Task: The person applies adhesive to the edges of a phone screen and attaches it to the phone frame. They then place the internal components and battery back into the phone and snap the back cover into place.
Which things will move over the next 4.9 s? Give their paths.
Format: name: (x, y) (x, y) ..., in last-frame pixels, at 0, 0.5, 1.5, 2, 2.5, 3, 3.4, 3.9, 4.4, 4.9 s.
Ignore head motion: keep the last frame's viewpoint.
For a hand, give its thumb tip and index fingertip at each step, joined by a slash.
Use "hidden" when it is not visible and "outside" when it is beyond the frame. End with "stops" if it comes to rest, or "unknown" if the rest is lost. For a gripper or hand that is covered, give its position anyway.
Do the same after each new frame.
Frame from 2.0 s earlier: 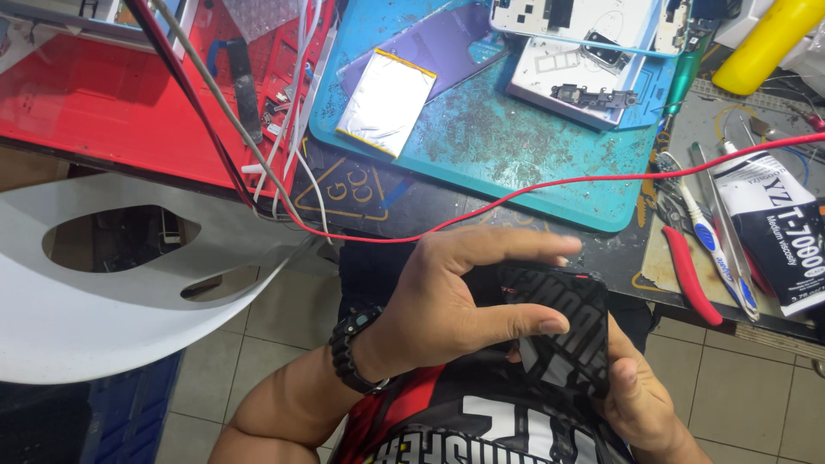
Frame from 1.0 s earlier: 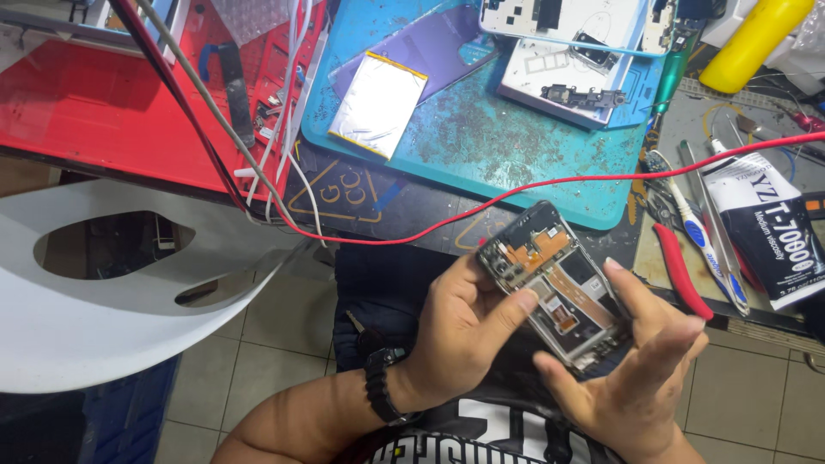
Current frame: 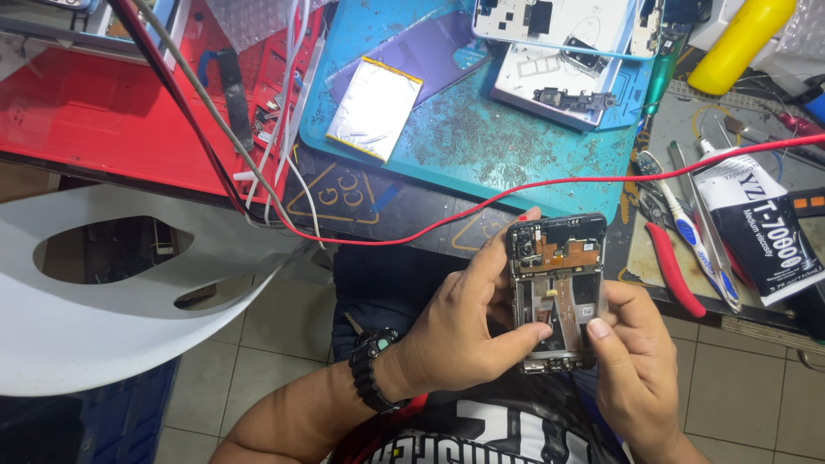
black phone with open back: (557, 293) (563, 297) (563, 289) (562, 292) (560, 292) (560, 292) (563, 294) (574, 299) (583, 306) (588, 302)
left hand: (548, 329)/(529, 200) (533, 328)/(548, 227) (552, 310)/(543, 275) (540, 311)/(537, 291) (534, 305)/(536, 290) (536, 304)/(535, 289) (543, 309)/(540, 292) (560, 320)/(517, 255) (562, 329)/(545, 261) (564, 318)/(571, 290)
right hand: (594, 320)/(587, 286) (553, 332)/(581, 271) (559, 324)/(581, 267) (559, 325)/(578, 270) (557, 323)/(576, 272) (557, 325)/(578, 269) (550, 332)/(582, 276) (557, 319)/(573, 288) (568, 313)/(562, 285) (578, 303)/(576, 268)

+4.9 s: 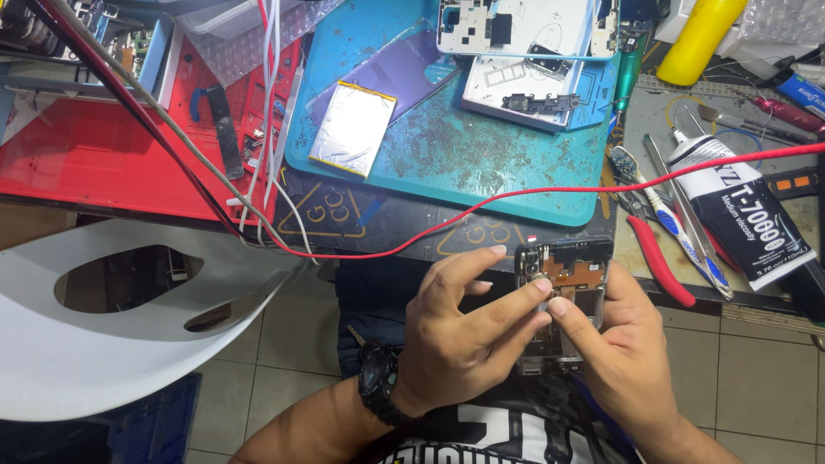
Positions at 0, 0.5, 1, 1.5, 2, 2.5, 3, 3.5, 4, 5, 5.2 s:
left hand: (539, 319)/(539, 291) (531, 305)/(527, 296) (533, 304)/(530, 295) (547, 315)/(544, 274) (540, 312)/(542, 289) (535, 321)/(536, 295) (533, 320)/(535, 303) (538, 313)/(542, 298) (536, 327)/(532, 312) (550, 326)/(530, 272) (542, 320)/(534, 288)
right hand: (558, 303)/(554, 269) (560, 300)/(555, 274) (549, 308)/(553, 273) (554, 310)/(559, 284) (552, 316)/(558, 289) (547, 321)/(557, 293) (545, 320)/(554, 292) (545, 319)/(557, 294) (546, 326)/(555, 302) (580, 322)/(576, 275) (570, 330)/(575, 279)

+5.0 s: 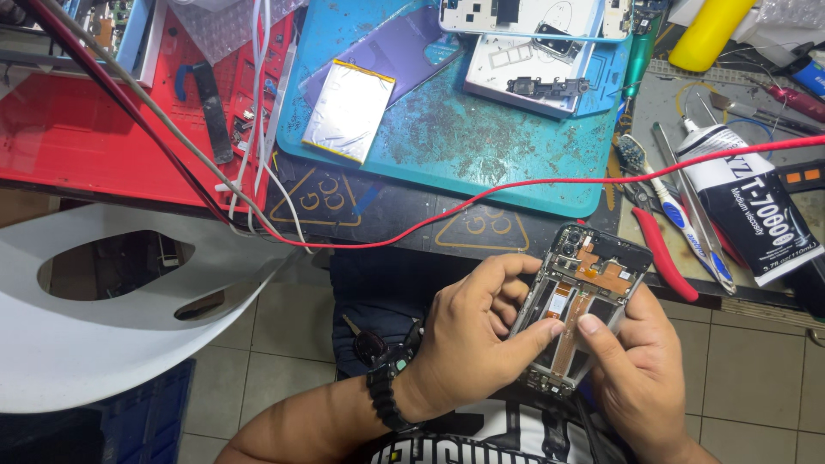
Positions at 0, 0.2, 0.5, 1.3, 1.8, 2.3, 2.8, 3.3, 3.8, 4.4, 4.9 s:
black phone with open back: (576, 308) (579, 310) (577, 314) (576, 321) (578, 320) (581, 305) (577, 308) (576, 301) (586, 297) (576, 291) (576, 289)
silver phone battery: (349, 111) (349, 111) (349, 111) (349, 111) (349, 111) (349, 111) (349, 111) (349, 111) (349, 111) (354, 109) (337, 82)
left hand: (561, 324)/(540, 267) (552, 317)/(543, 283) (556, 318)/(541, 290) (556, 310)/(543, 298) (555, 310)/(546, 305) (561, 314)/(551, 294) (555, 319)/(544, 295) (553, 314)/(541, 289) (556, 306)/(547, 275) (385, 139)/(306, 79) (341, 123)/(311, 77)
right hand: (590, 319)/(587, 269) (579, 327)/(586, 273) (568, 329)/(581, 272) (563, 336)/(576, 284) (557, 330)/(572, 285) (563, 305)/(572, 279) (565, 301)/(568, 270) (563, 292)/(566, 266) (578, 308)/(583, 271) (587, 315)/(590, 262) (588, 312)/(590, 257)

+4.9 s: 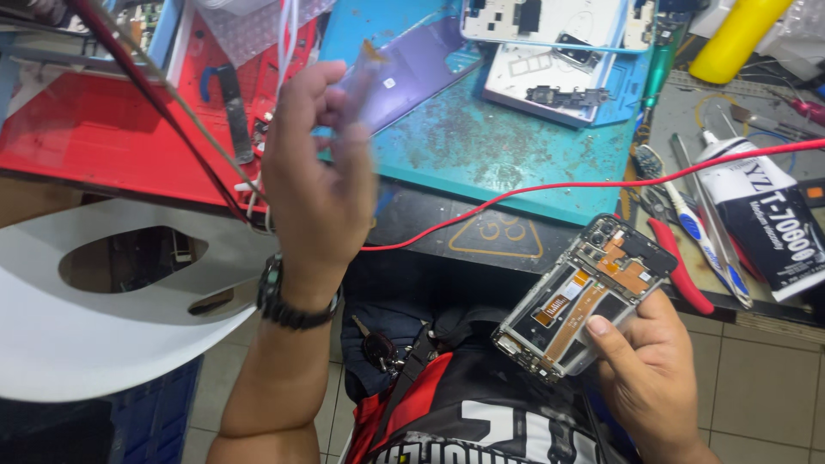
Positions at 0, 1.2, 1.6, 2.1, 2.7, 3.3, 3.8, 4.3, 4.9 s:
black phone with open back: (585, 298) (599, 300) (589, 299) (579, 299) (575, 302) (564, 316) (573, 316) stops
silver phone battery: (360, 88) (577, 319) (567, 316) (555, 317) (551, 322) (554, 341) (560, 341) (567, 336) (559, 339)
left hand: (363, 127)/(336, 82) (574, 369)/(560, 284) (568, 362)/(549, 288) (557, 354)/(537, 281) (557, 378)/(534, 290) (535, 325)/(537, 301) (533, 319)/(536, 304) (535, 310)/(545, 281) (534, 329)/(531, 303)
right hand: (597, 321)/(600, 266) (601, 341)/(617, 297) (593, 343)/(606, 296) (589, 344)/(600, 291) (593, 347)/(586, 292) (586, 350)/(588, 284) (583, 342)/(591, 277) (582, 320)/(579, 261) (594, 345)/(593, 278)

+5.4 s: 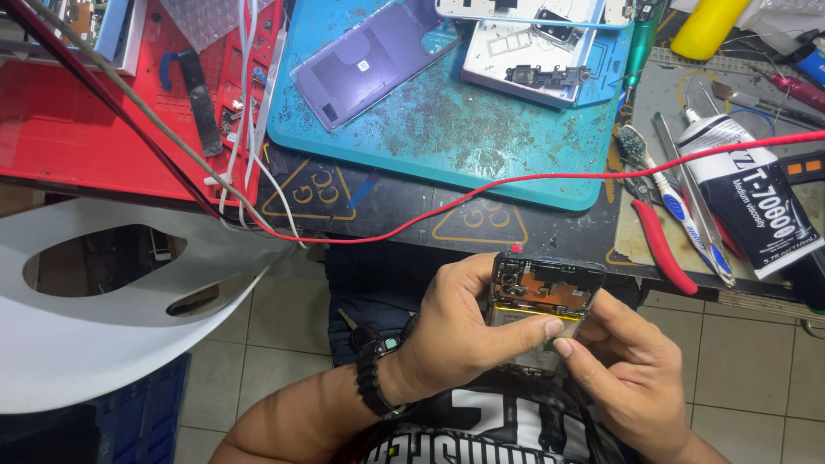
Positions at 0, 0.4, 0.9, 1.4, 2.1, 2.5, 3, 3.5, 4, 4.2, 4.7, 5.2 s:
black phone with open back: (541, 309) (533, 315) (526, 313) (520, 315) (516, 311) (554, 310) (536, 299) (530, 289) stops
silver phone battery: (531, 338) (530, 348) (512, 330) (527, 345) (525, 341) (541, 337) hidden hidden hidden hidden hidden hidden
left hand: (552, 324)/(559, 292) (545, 326)/(559, 303) (537, 326)/(544, 307) (537, 325)/(549, 308) (526, 316)/(542, 302) (510, 335)/(553, 278) (517, 354)/(530, 245) (532, 359)/(504, 242) stops
right hand: (564, 347)/(569, 282) (557, 352)/(564, 288) (551, 350)/(553, 286) (551, 347)/(556, 289) (545, 346)/(551, 284) (581, 332)/(586, 266) (542, 341)/(551, 320) (547, 338)/(548, 332) (550, 339)/(549, 335) stops

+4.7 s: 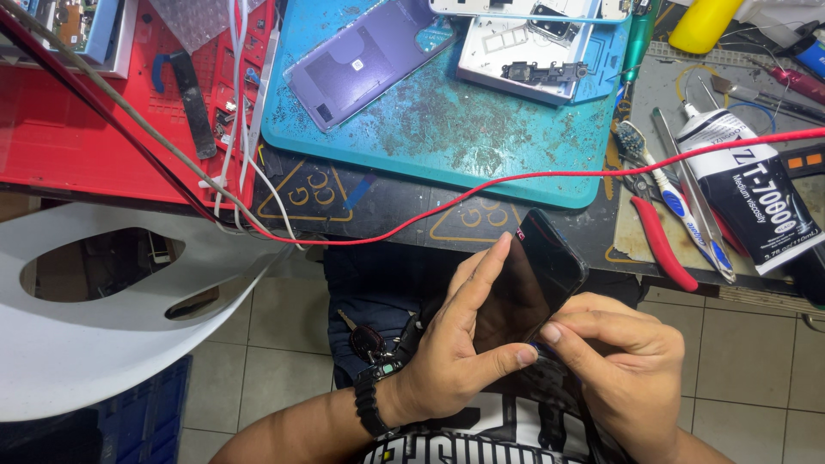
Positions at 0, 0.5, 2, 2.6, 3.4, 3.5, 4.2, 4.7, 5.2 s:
black phone with open back: (528, 286) (527, 284) (528, 284) (528, 284) (528, 283) (529, 283) (529, 282) (536, 318) (528, 328)
left hand: (530, 355)/(505, 238) (530, 354)/(504, 238) (530, 352)/(503, 238) (531, 353)/(502, 237) (533, 351)/(501, 237) (533, 352)/(502, 237) (537, 353)/(486, 235) (533, 320)/(515, 225) (527, 296)/(536, 265)
right hand: (549, 333)/(547, 331) (551, 331)/(546, 327) (551, 330)/(547, 327) (551, 330)/(547, 327) (550, 330)/(546, 327) (550, 330)/(546, 327) (542, 329)/(555, 304) (546, 332)/(554, 305) (536, 338)/(542, 302)

